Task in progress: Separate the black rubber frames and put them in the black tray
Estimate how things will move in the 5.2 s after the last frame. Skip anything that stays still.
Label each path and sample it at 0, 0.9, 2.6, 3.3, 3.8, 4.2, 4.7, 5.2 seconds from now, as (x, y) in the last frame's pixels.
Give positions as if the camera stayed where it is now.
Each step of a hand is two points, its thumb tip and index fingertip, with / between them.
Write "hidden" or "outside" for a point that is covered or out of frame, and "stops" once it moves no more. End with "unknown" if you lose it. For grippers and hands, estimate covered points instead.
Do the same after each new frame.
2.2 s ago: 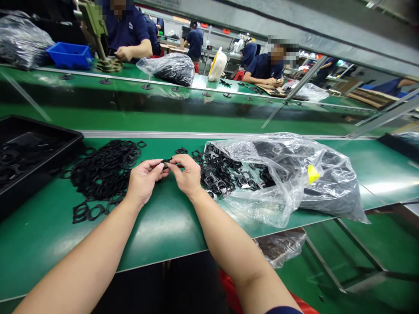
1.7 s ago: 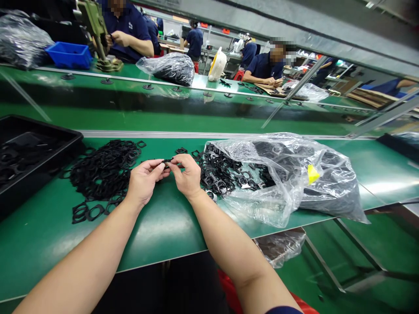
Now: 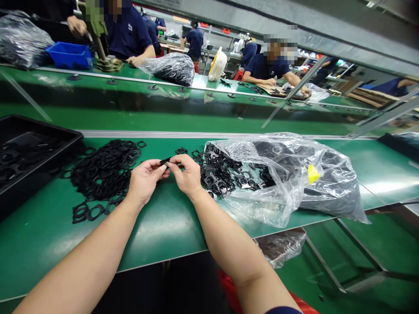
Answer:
black rubber frame: hidden hidden hidden (162, 172) (159, 166) (163, 166) (161, 161) (161, 160)
thin black ring frame: (181, 151) (181, 151) (181, 151) (181, 155) (181, 159) (171, 160) (166, 165) (173, 160)
left hand: (167, 167)/(163, 163) (161, 164)/(155, 156) (26, 148)/(16, 147) (164, 169)/(162, 164) (165, 167)/(160, 161) (165, 165)/(160, 158) stops
right hand: (169, 163)/(169, 165) (167, 164)/(169, 158) (156, 180)/(160, 175) (172, 162)/(175, 151) (180, 161)/(178, 156) (176, 157)/(176, 154) (165, 165)/(167, 161) (175, 157)/(177, 156)

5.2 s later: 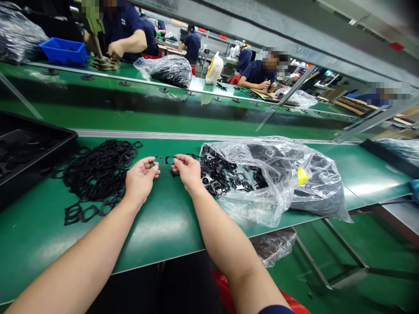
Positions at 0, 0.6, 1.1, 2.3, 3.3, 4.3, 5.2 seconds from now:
black rubber frame: (158, 160) (160, 168) stops
thin black ring frame: (170, 160) (164, 168) (158, 169) stops
right hand: (172, 158)/(174, 157) (165, 164)/(167, 162) (162, 167)/(164, 161) (162, 168)/(163, 160) (161, 169)/(162, 163) stops

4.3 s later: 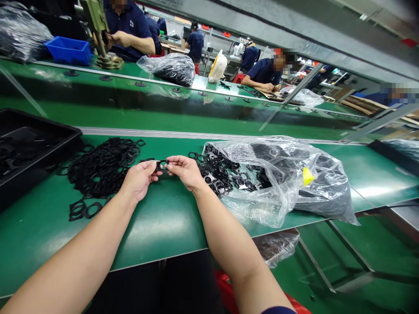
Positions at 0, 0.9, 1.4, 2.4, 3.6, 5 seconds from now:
left hand: (159, 163)/(158, 163) (158, 161)/(158, 164) (161, 163)/(159, 164) (159, 162)/(163, 164) (160, 163)/(162, 165) (166, 167)/(169, 168)
right hand: (165, 167)/(167, 160) (164, 168)/(166, 162) (164, 168)/(167, 162) (165, 164)/(166, 161) (160, 171)/(160, 169) (166, 163)/(169, 163)

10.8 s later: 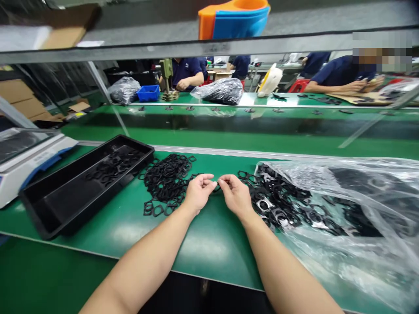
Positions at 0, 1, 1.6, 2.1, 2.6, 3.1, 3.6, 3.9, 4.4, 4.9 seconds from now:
black rubber frame: (217, 186) (216, 185) (215, 185) (189, 174) hidden hidden hidden hidden hidden hidden
thin black ring frame: (217, 186) (216, 185) (215, 185) (189, 174) hidden hidden hidden hidden hidden hidden
thin black ring frame: hidden hidden hidden hidden hidden (227, 185) (213, 184) (212, 188) (217, 181) (227, 179)
left hand: (217, 182)/(215, 176) (217, 185)/(215, 184) (217, 186)/(211, 188) (190, 173)/(186, 169) unknown
right hand: (220, 179)/(218, 181) (215, 187)/(219, 183) (218, 187)/(222, 188) (217, 183)/(216, 186) (214, 190)/(213, 185) (226, 186)/(223, 184) (216, 184)/(218, 182) (214, 186)/(213, 186) (220, 181)/(222, 179) (228, 183)/(226, 176)

